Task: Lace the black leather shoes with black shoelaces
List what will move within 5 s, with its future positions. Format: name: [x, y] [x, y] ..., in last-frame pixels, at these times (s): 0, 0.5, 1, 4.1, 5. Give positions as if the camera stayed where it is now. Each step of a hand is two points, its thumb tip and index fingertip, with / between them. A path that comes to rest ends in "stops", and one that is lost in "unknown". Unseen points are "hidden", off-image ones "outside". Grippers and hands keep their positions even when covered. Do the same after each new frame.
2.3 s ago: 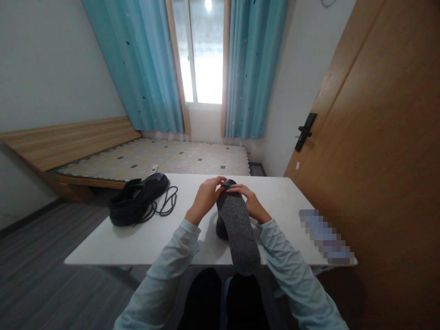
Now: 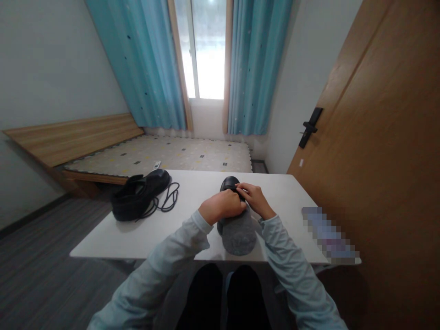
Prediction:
gray insole: [238, 229] [233, 223] [230, 218] hidden hidden
black leather shoe: [230, 200] [230, 202] [229, 209] stops

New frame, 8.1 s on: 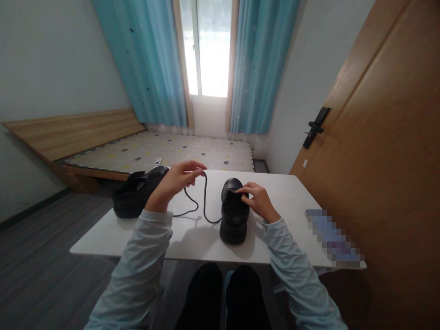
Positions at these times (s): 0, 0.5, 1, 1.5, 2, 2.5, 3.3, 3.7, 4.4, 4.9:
black shoelace: [204, 194] [211, 200] [194, 183] [187, 195] [183, 193] stops
left hand: [204, 171]/[205, 170] [240, 182]/[243, 181] [198, 153]/[200, 151] [185, 179]/[186, 177] [234, 193]/[234, 186] [223, 178]/[224, 179] [219, 189]/[220, 190] [220, 189]/[221, 189] [223, 189]/[224, 188] [224, 186]/[224, 188]
right hand: [243, 195]/[236, 194] [233, 199]/[230, 192] [244, 185]/[241, 189] [245, 183]/[245, 179] [235, 191]/[235, 190] [235, 191]/[234, 185] [231, 194]/[225, 192] [229, 200]/[224, 197] [232, 185]/[228, 189] [228, 188]/[226, 188]

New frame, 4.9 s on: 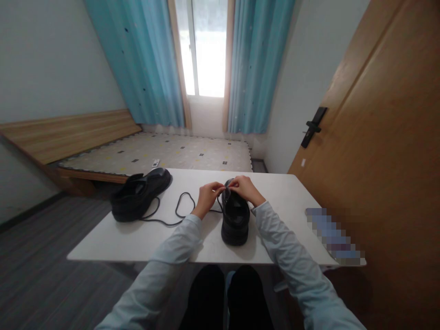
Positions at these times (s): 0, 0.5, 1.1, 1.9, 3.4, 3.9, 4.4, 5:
black shoelace: [186, 194] [186, 194] [187, 194] [223, 192] [221, 191] [222, 188] [188, 216] [226, 187]
left hand: [225, 187]/[225, 189] [226, 189]/[225, 184] [227, 190]/[225, 186] [224, 189]/[227, 184] [234, 188]/[234, 182] [223, 170]/[222, 170] [232, 171]/[232, 172] [232, 168]/[232, 168]
right hand: [229, 189]/[227, 188] [232, 185]/[232, 187] [240, 178]/[235, 177] [292, 169]/[296, 167] [235, 185]/[237, 187] [236, 189]/[244, 184] [242, 187]/[246, 187] [247, 185]/[248, 184]

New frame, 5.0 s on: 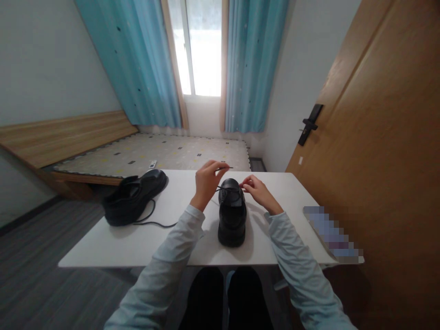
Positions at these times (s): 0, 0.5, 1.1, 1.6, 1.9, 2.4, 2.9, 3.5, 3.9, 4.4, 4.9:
black shoelace: [220, 188] [195, 211] [205, 198] [205, 198] [206, 198] [207, 197] [219, 190] [220, 190] [234, 191] [238, 191] [233, 191]
left hand: [225, 168]/[226, 169] [235, 190]/[236, 190] [238, 188]/[239, 191] [239, 189]/[240, 192] [239, 188]/[240, 190] [238, 182]/[238, 179] [219, 183]/[219, 186] [210, 192]/[212, 191] [204, 190]/[205, 188] [194, 186]/[195, 184] [163, 176]/[164, 176]
right hand: [243, 185]/[244, 184] [240, 195]/[242, 187] [246, 198]/[242, 192] [246, 199]/[241, 195] [246, 190]/[245, 194] [246, 191]/[249, 192] [266, 177]/[269, 179] [301, 173]/[302, 173] [313, 171]/[311, 176] [326, 179]/[328, 182] [332, 184]/[333, 185]

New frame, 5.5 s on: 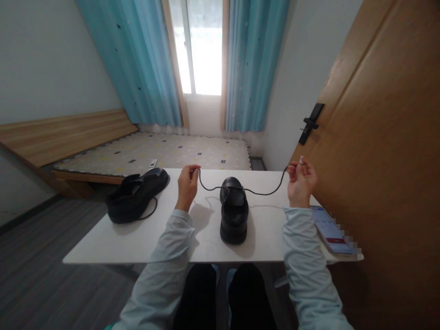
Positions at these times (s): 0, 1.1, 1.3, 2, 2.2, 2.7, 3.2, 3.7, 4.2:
black shoelace: [235, 189] [230, 183] [230, 182] [231, 187] [231, 187] [231, 186] [231, 183] [232, 170] [235, 155]
left hand: [196, 170]/[199, 169] [208, 173]/[208, 171] [208, 172]/[208, 170] [228, 184]/[228, 182] [231, 186]/[231, 185] [234, 189]/[234, 188] [233, 184]/[232, 184] [234, 151]/[232, 152] [237, 106]/[234, 112]
right hand: [297, 164]/[300, 160] [240, 179]/[239, 178] [240, 179]/[238, 177] [233, 185]/[239, 179] [231, 185]/[238, 181] [229, 188]/[238, 183] [229, 190]/[232, 181] [228, 188]/[228, 183] [228, 191]/[228, 181]

